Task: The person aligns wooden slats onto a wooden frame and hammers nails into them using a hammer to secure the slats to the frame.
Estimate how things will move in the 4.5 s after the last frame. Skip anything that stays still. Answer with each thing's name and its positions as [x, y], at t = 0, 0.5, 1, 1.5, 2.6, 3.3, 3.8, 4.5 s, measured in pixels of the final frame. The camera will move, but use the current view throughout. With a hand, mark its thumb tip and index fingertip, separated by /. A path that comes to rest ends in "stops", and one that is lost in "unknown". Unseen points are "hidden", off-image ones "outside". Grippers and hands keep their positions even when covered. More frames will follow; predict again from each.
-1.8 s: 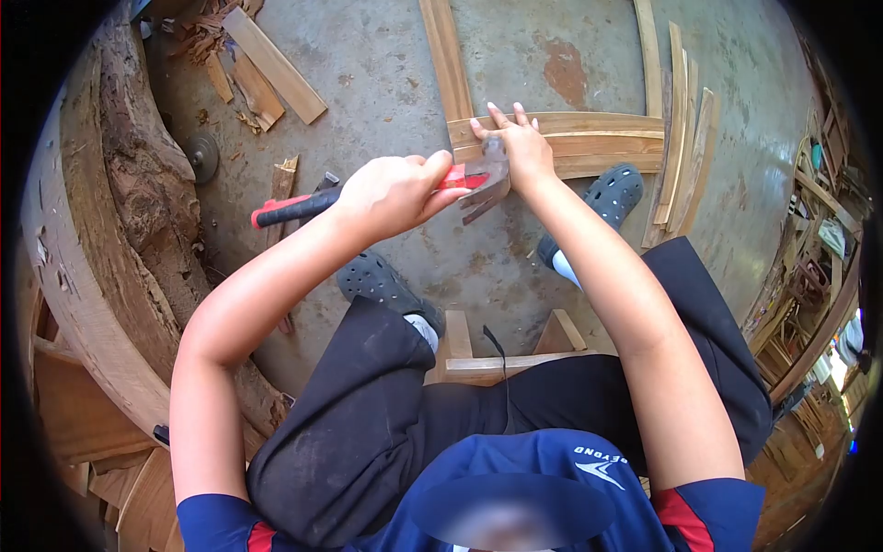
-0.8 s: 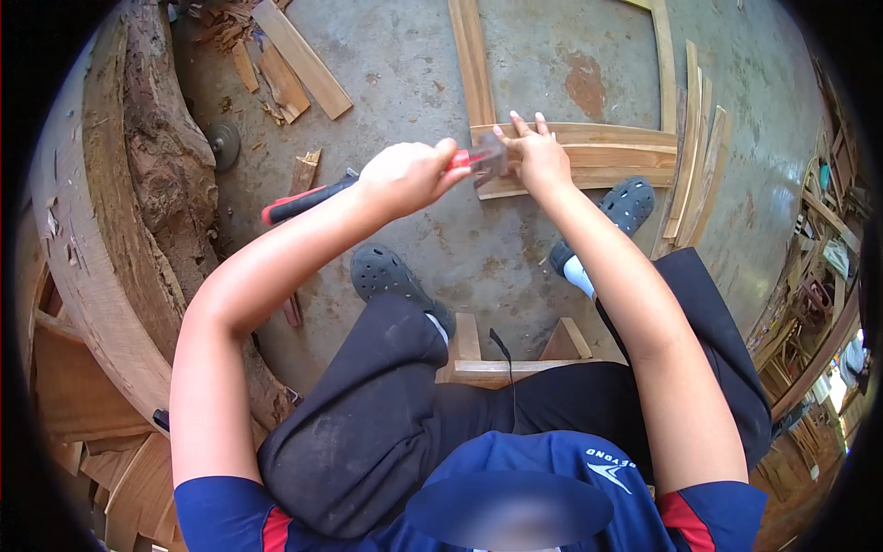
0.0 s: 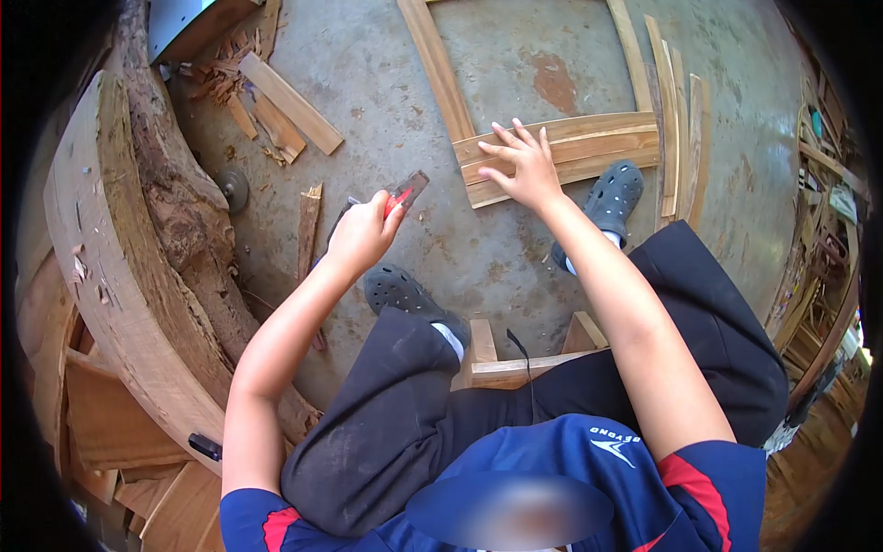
claw hammer with red and black handle: [375, 221] [372, 222] [381, 214] [412, 196] [417, 213] [405, 192] [423, 208] [398, 211]
left hand: [403, 207]/[383, 210] [397, 211]/[379, 214] [404, 205]/[387, 204] [444, 185]/[428, 175] [451, 206]/[438, 192] [445, 185]/[431, 167] [463, 209]/[450, 190] [436, 204]/[422, 189]
right hand: [489, 169]/[482, 143] [470, 134]/[486, 122] [479, 139]/[490, 136] [480, 140]/[487, 138] [480, 141]/[485, 138] [483, 140]/[489, 140] stops

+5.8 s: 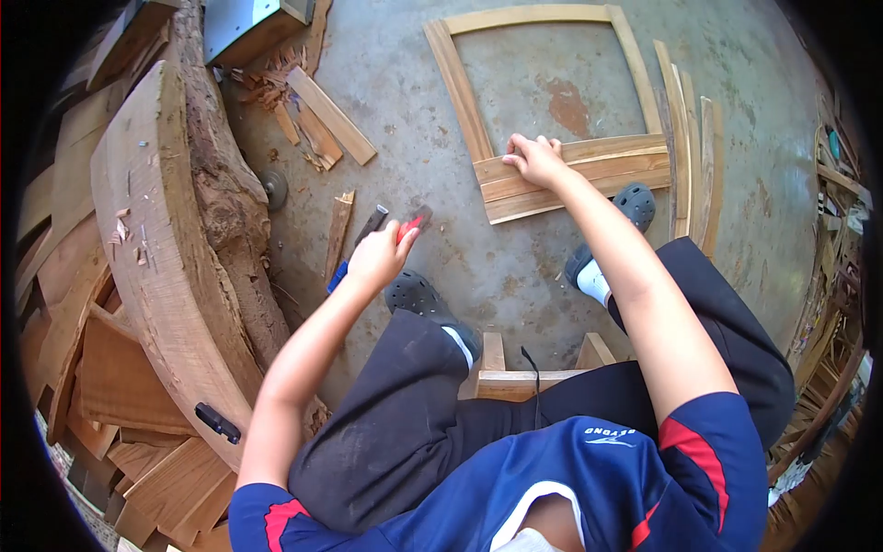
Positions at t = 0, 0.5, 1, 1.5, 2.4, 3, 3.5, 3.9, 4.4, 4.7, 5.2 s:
claw hammer with red and black handle: [389, 246] [381, 260] [382, 268] [381, 267] [379, 264] [382, 262] [385, 262] [384, 262] [383, 262] [382, 259] [384, 246]
wooden frame with slats: [566, 145] [566, 145] [557, 137] [567, 105] [540, 43] [546, 121] [551, 155] stops
left hand: [417, 233]/[396, 237] [412, 239]/[395, 244] [409, 245]/[396, 247] [408, 244]/[394, 249] [404, 245]/[389, 248] [404, 245]/[390, 248] [406, 245]/[393, 245] [404, 246]/[390, 249] [403, 248]/[391, 248] [403, 247]/[390, 247] [405, 234]/[393, 236]
right hand: [503, 161]/[510, 154] [514, 229]/[506, 166] [525, 200]/[502, 134] [516, 156]/[501, 80] [514, 83]/[477, 20] [519, 174]/[480, 111] [516, 211]/[487, 148] [484, 157]/[562, 136] unknown

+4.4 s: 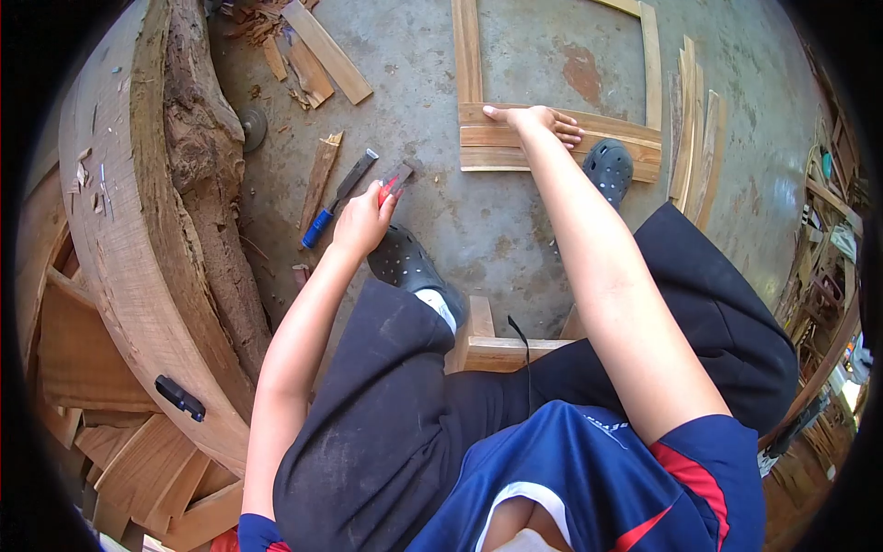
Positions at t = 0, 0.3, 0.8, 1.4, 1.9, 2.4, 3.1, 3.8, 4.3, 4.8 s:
claw hammer with red and black handle: [370, 211] [369, 208] [374, 192] [409, 158] [420, 158] [432, 169] [434, 163] [421, 157] [425, 163] [409, 158]
left hand: [394, 197]/[379, 197] [394, 195]/[379, 195] [399, 180]/[384, 182] [444, 155]/[433, 142] [449, 158]/[437, 143] [468, 172]/[451, 155] [465, 164]/[456, 142] [455, 158]/[439, 145] [461, 167]/[445, 147] [441, 151]/[425, 143]

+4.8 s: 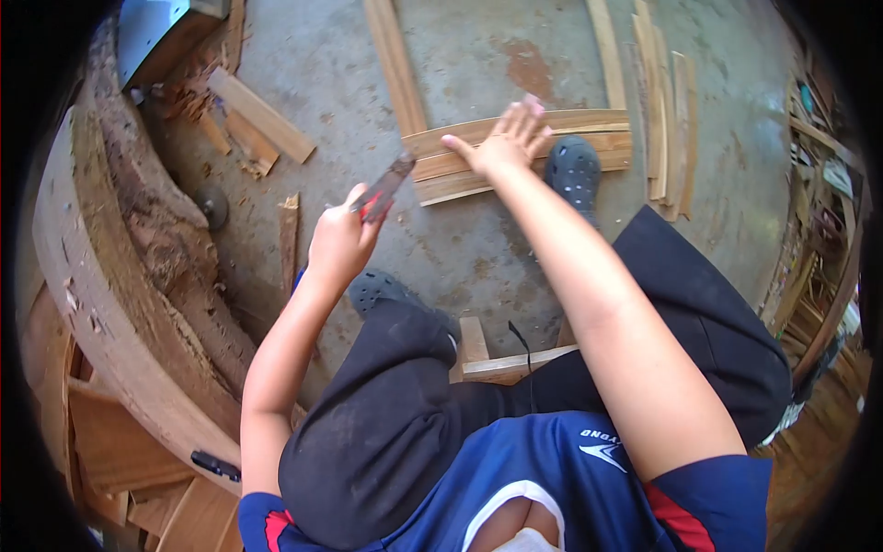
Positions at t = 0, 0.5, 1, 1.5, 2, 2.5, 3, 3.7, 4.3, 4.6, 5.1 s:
claw hammer with red and black handle: [359, 221] [352, 222] [369, 211] [382, 212] [354, 250] hidden hidden hidden hidden hidden hidden
left hand: [388, 207]/[371, 200] [376, 210]/[365, 206] [402, 199]/[384, 192] [415, 201]/[396, 188] [378, 245]/[363, 234] unknown
right hand: [445, 140]/[514, 103] [470, 131]/[493, 98] [473, 131]/[485, 100] [475, 132]/[486, 102] [474, 134]/[485, 108] [479, 149]/[508, 118] [481, 280]/[491, 250] [687, 251]/[680, 188] [495, 205]/[474, 126] [490, 197]/[470, 120] [490, 191]/[471, 116]

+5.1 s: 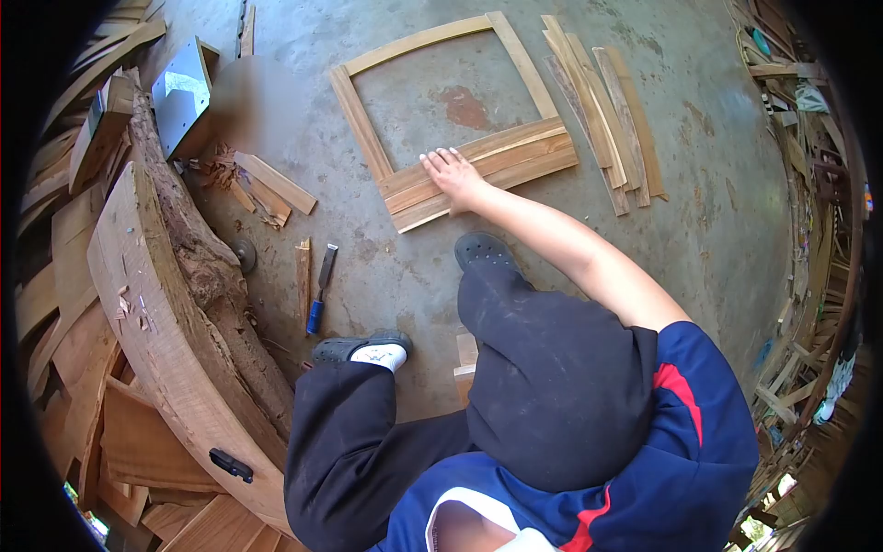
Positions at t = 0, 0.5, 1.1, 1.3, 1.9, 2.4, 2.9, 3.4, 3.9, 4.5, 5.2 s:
claw hammer with red and black handle: hidden hidden hidden hidden hidden hidden [308, 332] [343, 277] [340, 250] [381, 219] [371, 227]
right hand: [455, 214]/[422, 156] [457, 189]/[427, 134] [411, 102]/[412, 40] [706, 181]/[738, 7] [394, 200]/[363, 135] [510, 267]/[514, 247] [437, 193]/[422, 145] [441, 194]/[419, 152] unknown

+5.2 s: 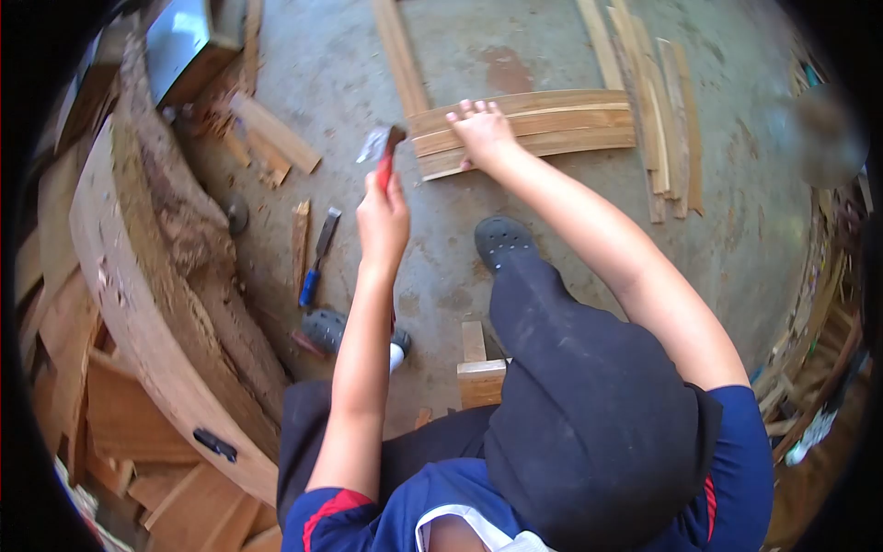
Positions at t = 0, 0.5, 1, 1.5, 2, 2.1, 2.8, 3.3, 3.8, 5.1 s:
claw hammer with red and black handle: [384, 200] [383, 233] [385, 234] [381, 238] [380, 236] [380, 234] [390, 233] [387, 233] [411, 193] [395, 196]
left hand: [395, 175]/[387, 180] [387, 199]/[381, 206] [390, 197]/[382, 205] [389, 196]/[383, 203] [385, 197]/[381, 206] [386, 197]/[382, 205] [394, 191]/[392, 200] [366, 191]/[386, 207] [403, 159]/[422, 180] [386, 152]/[403, 186]
right hand: [469, 166]/[451, 114] [477, 97]/[482, 74] [489, 99]/[493, 66] [512, 98]/[601, 87] [539, 109]/[604, 88] [544, 111]/[606, 90] [496, 114]/[575, 90] [494, 113]/[572, 86] [486, 119]/[567, 84] [478, 135]/[510, 73]

